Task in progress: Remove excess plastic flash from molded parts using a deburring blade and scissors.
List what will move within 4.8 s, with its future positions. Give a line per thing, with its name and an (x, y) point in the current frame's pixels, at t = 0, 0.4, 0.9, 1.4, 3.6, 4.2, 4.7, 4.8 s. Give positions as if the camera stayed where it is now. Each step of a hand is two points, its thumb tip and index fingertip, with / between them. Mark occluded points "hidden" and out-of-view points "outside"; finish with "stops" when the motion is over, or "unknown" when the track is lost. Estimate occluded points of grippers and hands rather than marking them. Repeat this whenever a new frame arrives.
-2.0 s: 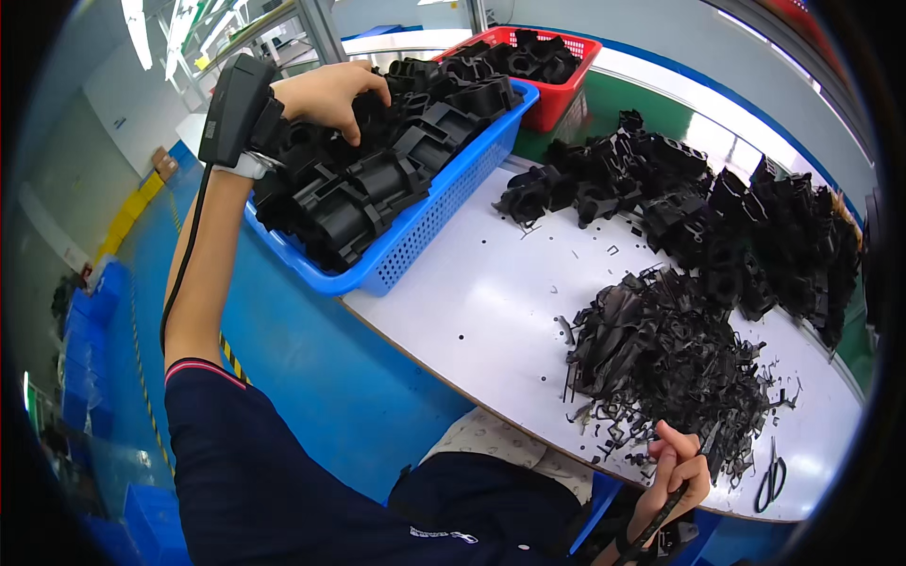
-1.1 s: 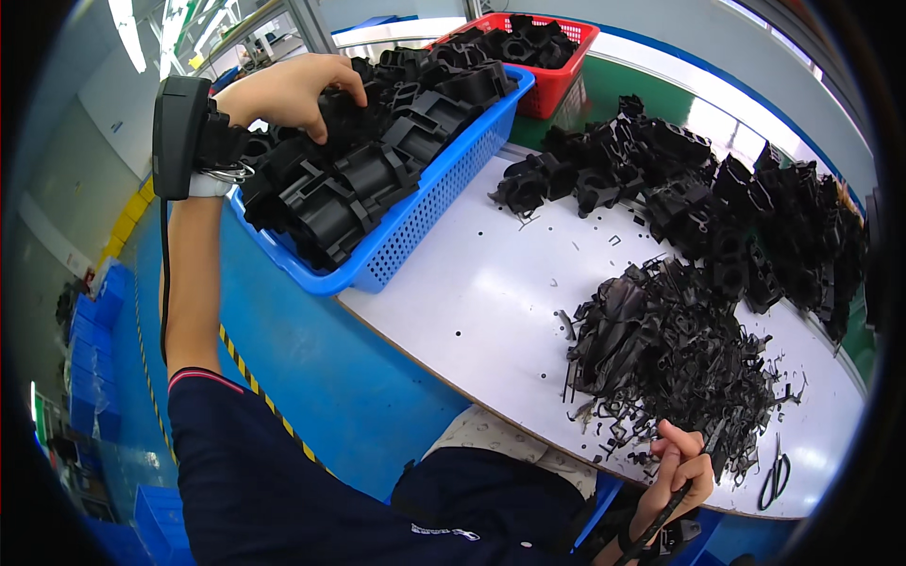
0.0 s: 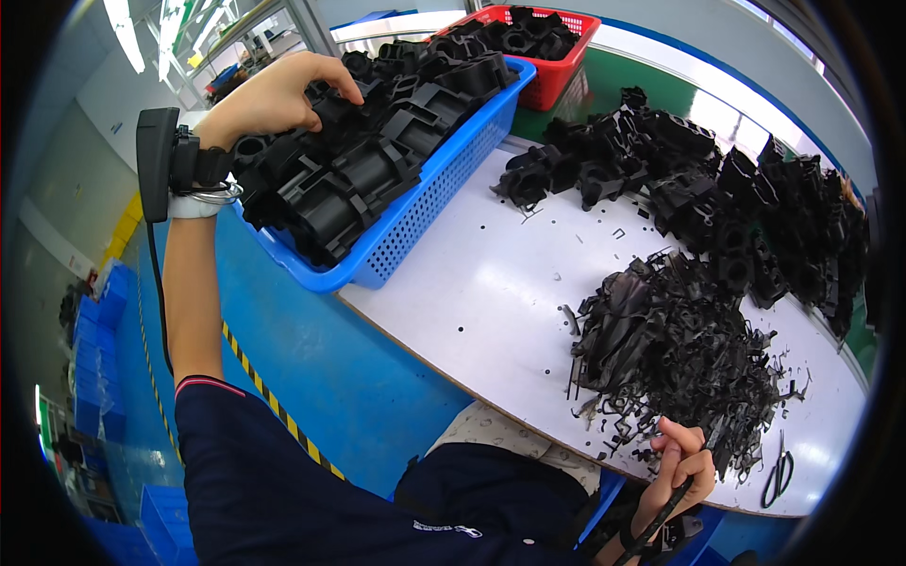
black molded twin-bore plastic part: hidden hidden hidden hidden (705, 271) (672, 330) (668, 348) (665, 348)
black tape-wrapped deburring blade: (674, 499) (673, 500) (671, 502) (673, 501) (807, 353) (749, 378) (749, 393) (747, 392)
left hand: (310, 120)/(350, 100) (321, 99)/(348, 72) (311, 83)/(344, 69) (310, 99)/(342, 87) (687, 262)/(717, 232) (685, 284)/(693, 311) (691, 286)/(683, 352) (687, 284)/(683, 349)

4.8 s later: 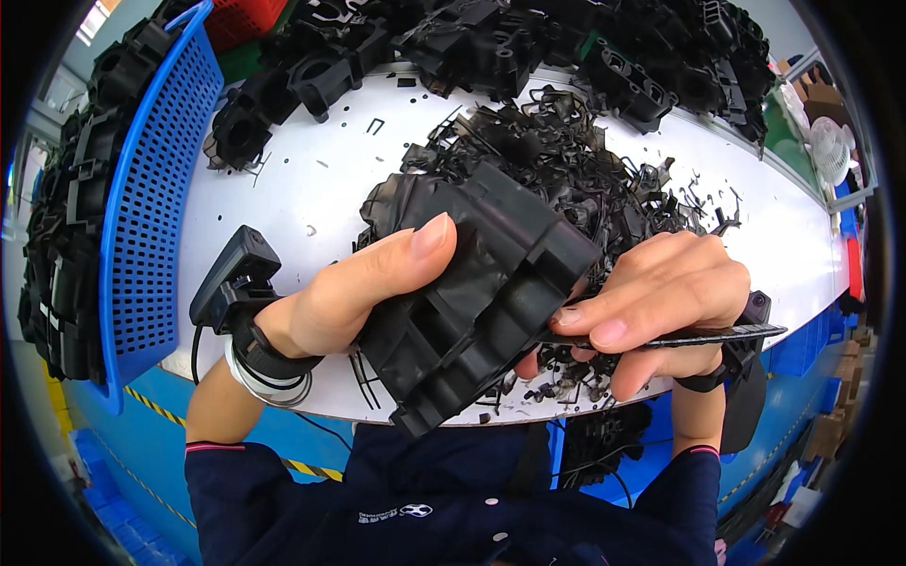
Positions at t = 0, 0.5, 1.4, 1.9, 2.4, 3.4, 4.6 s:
black molded twin-bore plastic part: (478, 294) (497, 280) (454, 239) (447, 271) (379, 283) (422, 229) (438, 247)
black tape-wrapped deburring blade: (665, 338) (667, 333) (641, 345) (613, 348) (623, 357) (645, 374) hidden
left hand: (440, 200)/(531, 255) (474, 194)/(534, 220) (380, 114)/(507, 142) (336, 89)/(482, 121) (290, 103)/(515, 126) (388, 295)/(442, 165) (456, 310)/(480, 212)
right hand: (626, 415)/(600, 333) (581, 370)/(575, 298) (596, 402)/(579, 330) (547, 364)/(527, 305) unknown

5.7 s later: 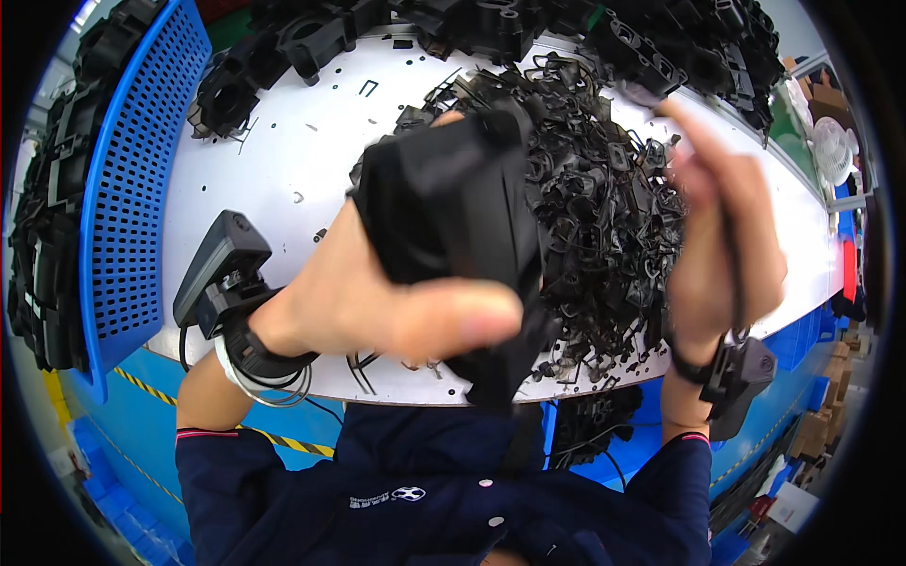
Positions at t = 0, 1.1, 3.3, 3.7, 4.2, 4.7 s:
black molded twin-bore plastic part: (460, 233) (469, 214) (407, 168) (424, 198) (436, 195) (438, 184)
black tape-wrapped deburring blade: (733, 255) (635, 335) (664, 309) (649, 361) (608, 378) (648, 305)
left hand: (509, 316)/(496, 167) (542, 328)/(508, 200) (378, 112)/(440, 120) (452, 137)/(463, 139) (399, 102)/(490, 172) (416, 111)/(481, 165)
right hand: (693, 167)/(687, 126) (566, 336)/(571, 251) (619, 346)/(606, 255) (548, 347)/(548, 306) (543, 341)/(548, 315) (591, 291)/(619, 260)

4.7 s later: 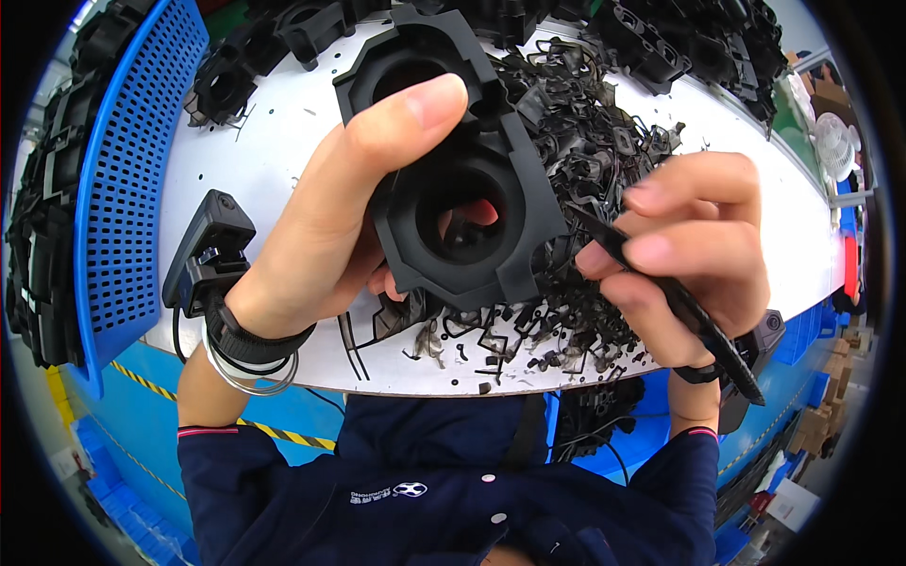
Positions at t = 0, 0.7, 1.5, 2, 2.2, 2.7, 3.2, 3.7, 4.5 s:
black molded twin-bore plastic part: (446, 163) (465, 187) (462, 174) (478, 196) (500, 211) (418, 76) (420, 102) (433, 109) (449, 93)
black tape-wrapped deburring blade: (668, 290) (672, 356) (624, 350) (721, 316) (688, 256) (675, 164) (698, 210) (696, 252) (695, 238)
left hand: (425, 83)/(490, 146) (481, 127)/(493, 161) (448, 82)/(509, 152) (514, 144)/(500, 149) (556, 212)/(529, 130) (306, 11)/(405, 6) (331, 23)/(443, 48) (371, 23)/(474, 64) (415, 41)/(491, 62)
right hand: (608, 276)/(639, 243) (575, 350)/(589, 329) (560, 354)/(555, 317) (597, 293)/(589, 277) (554, 297)/(547, 291) (567, 129)/(540, 155) (583, 174)/(574, 195) (678, 352)/(671, 247) (627, 271)/(615, 158)

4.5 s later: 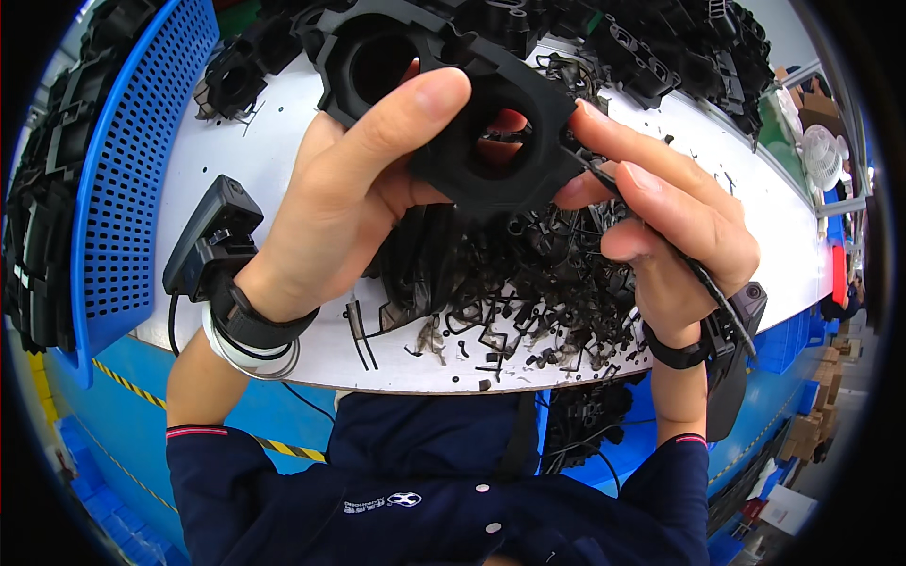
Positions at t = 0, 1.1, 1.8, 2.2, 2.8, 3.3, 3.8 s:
black molded twin-bore plastic part: (446, 110) (453, 126) (455, 139) (448, 143) (429, 132) (441, 136) (443, 95)
black tape-wrapped deburring blade: (672, 243) (686, 223) (647, 283) (640, 292) (629, 311) (630, 332) (669, 287)
left hand: (419, 61)/(485, 82) (356, 41)/(476, 81) (482, 154)/(514, 142) (496, 177)/(515, 145) (482, 159)/(517, 147) (501, 174)/(524, 144) (472, 99)/(510, 161)
right hand: (610, 276)/(597, 171) (693, 353)/(646, 196) (614, 386)/(592, 236) (605, 392)/(588, 256) (567, 361)/(574, 234) (583, 275)/(615, 220) (654, 181)/(634, 114)

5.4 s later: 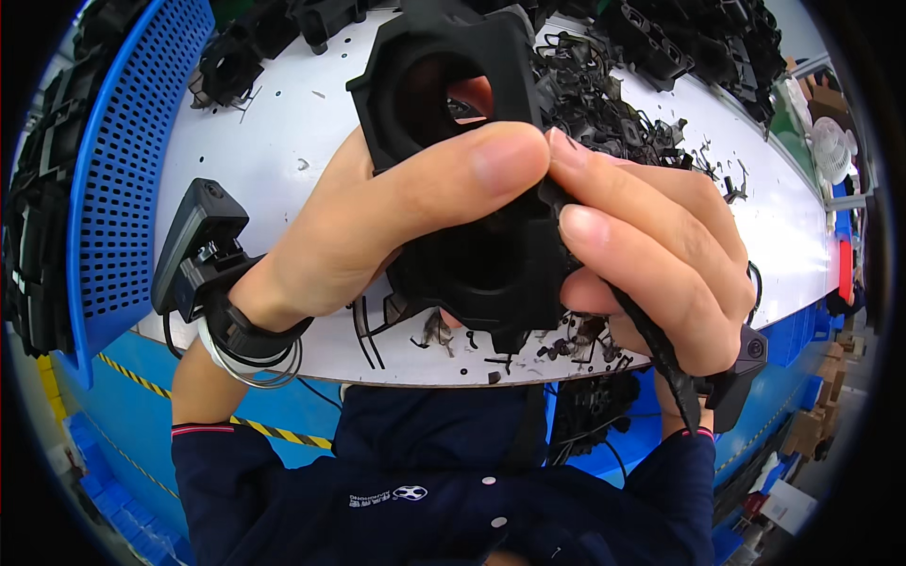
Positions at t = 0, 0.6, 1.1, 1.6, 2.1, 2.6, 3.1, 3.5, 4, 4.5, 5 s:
black molded twin-bore plastic part: (460, 177) (478, 191) (489, 201) (493, 155) (444, 154) (543, 213) (468, 208) (443, 216) (456, 241) (472, 251) (458, 234)
black tape-wrapped deburring blade: (633, 311) (687, 246) (664, 275) (730, 215) (748, 196) (737, 219) (742, 224) (705, 284) (673, 337) (664, 349) (609, 379)
left hand: (498, 104)/(525, 122) (518, 123)/(548, 148) (515, 100)/(563, 141) (580, 200)/(544, 113) (523, 355)/(529, 144) (539, 352)/(541, 209) (509, 231)/(528, 187) (417, 20)/(526, 137) (437, 51)/(538, 155) (476, 77)/(537, 172) (487, 242)/(501, 105)
right hand: (576, 317)/(592, 210) (678, 365)/(622, 167) (622, 369)/(619, 192) (683, 172)/(654, 78) (678, 114)/(646, 96) (576, 264)/(546, 207) (662, 191)/(634, 208) (655, 358)/(629, 262) (559, 346)/(558, 290) (552, 336)/(548, 283) (529, 334)/(546, 267)

